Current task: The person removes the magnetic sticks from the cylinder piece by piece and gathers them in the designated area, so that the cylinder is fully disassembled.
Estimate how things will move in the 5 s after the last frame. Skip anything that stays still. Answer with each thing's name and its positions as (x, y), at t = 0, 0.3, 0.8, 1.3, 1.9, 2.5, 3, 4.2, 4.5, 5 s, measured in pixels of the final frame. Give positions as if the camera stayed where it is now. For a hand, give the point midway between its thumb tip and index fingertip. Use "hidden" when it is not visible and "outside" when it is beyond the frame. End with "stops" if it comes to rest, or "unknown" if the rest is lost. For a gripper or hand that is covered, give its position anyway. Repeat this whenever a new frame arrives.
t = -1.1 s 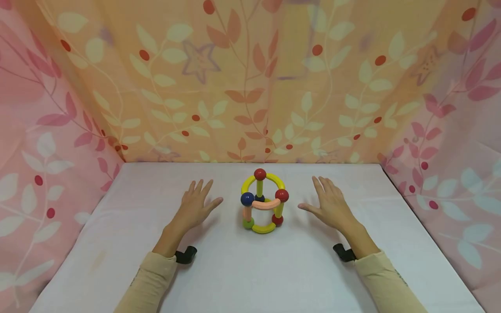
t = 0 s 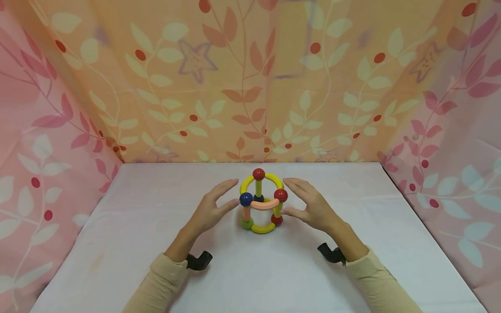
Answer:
curved pink magnetic stick: (265, 205) (265, 205) (265, 205) (265, 205) (265, 205) (267, 206) (267, 209) hidden hidden (245, 216)
left hand: (238, 191) (243, 194) (248, 198) (248, 199) (250, 199) (271, 209) (272, 211) (268, 211) (265, 208) (241, 191)
right hand: (282, 199) (275, 200) (266, 205) (262, 208) (274, 202) (280, 200) (280, 199) (279, 198) (279, 199) (285, 198)

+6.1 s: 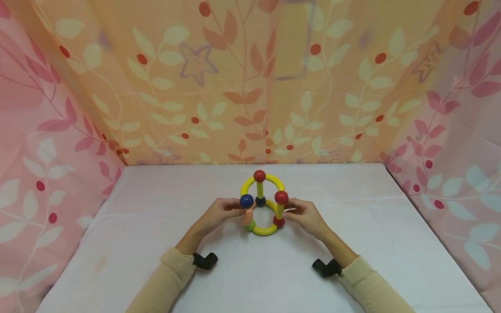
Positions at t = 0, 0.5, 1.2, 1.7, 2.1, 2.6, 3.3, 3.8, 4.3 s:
curved pink magnetic stick: (247, 218) (248, 218) (249, 219) (258, 222) (269, 222) (281, 219) stops
blue magnetic ball: (247, 201) (247, 201) (248, 202) (255, 206) (265, 207) (273, 205) stops
curved yellow magnetic stick: (246, 185) (247, 185) (246, 186) (246, 190) (250, 196) (255, 200) stops
straight pink magnetic stick: hidden hidden hidden (254, 220) (263, 221) (271, 218) stops
left hand: (247, 210) (247, 210) (248, 212) (254, 215) (263, 216) (272, 214) (271, 215) (249, 207) (228, 190)
right hand: (280, 210) (279, 210) (280, 210) (281, 206) (281, 198) (278, 192) (280, 192) (285, 193) (285, 198)

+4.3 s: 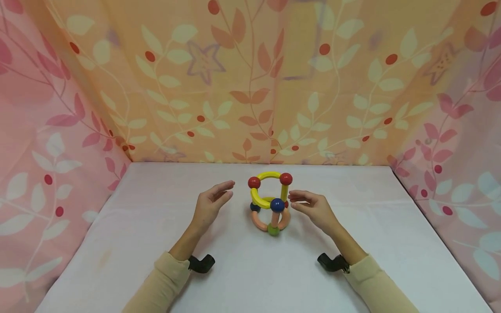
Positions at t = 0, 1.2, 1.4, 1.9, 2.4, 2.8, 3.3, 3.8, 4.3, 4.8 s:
curved pink magnetic stick: (286, 218) (285, 218) (285, 218) (291, 214) (301, 198) (309, 186) (317, 177) (317, 183) (318, 186) (322, 186)
left hand: (232, 189) (281, 208) stops
right hand: (289, 199) (283, 216) (283, 215) (290, 210) (300, 195) (306, 184) (314, 178) (316, 185) stops

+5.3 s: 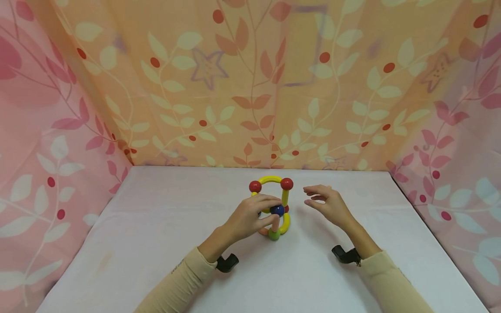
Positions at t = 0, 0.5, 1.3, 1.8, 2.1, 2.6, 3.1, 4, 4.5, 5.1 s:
curved yellow magnetic stick: hidden hidden hidden hidden (260, 203) (260, 203) (261, 204) (256, 202) (253, 198) (251, 196)
left hand: (280, 213) (276, 212) (275, 211) (267, 207) (251, 198) (253, 202) (258, 202) (256, 199) (254, 200) (252, 199)
right hand: (303, 196) (287, 206) (278, 210) stops

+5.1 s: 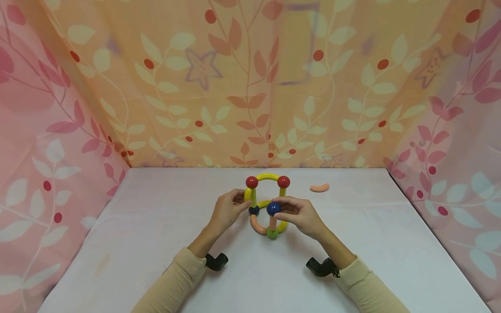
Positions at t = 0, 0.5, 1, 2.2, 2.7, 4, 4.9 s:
blue magnetic ball: (274, 209) (274, 209) (274, 209) (274, 209) (274, 208) (296, 178) (310, 171)
left hand: (249, 199) (249, 198) (250, 199) (256, 221) (272, 220) (278, 221) (277, 221)
right hand: (273, 210) (273, 210) (273, 209) (273, 209) (273, 208) (296, 180) (306, 170)

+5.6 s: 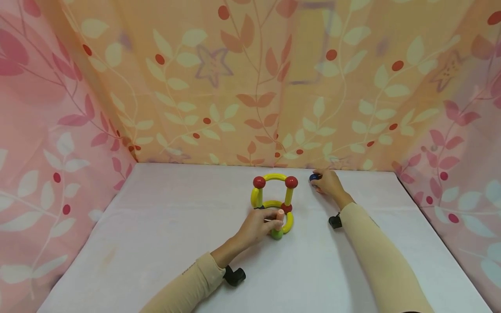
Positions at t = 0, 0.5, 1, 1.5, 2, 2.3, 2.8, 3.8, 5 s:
straight pink magnetic stick: (279, 221) (279, 221) (279, 221) (279, 221) (279, 221) (279, 221) (280, 221) (281, 221) (326, 193)
left hand: (283, 221) (284, 220) (283, 220) (284, 220) (283, 221) (283, 222) (280, 225) (279, 235) (280, 233)
right hand: (312, 177) (317, 178) (314, 189) (294, 206) (280, 214) (278, 215) (278, 216) (279, 217) (321, 189)

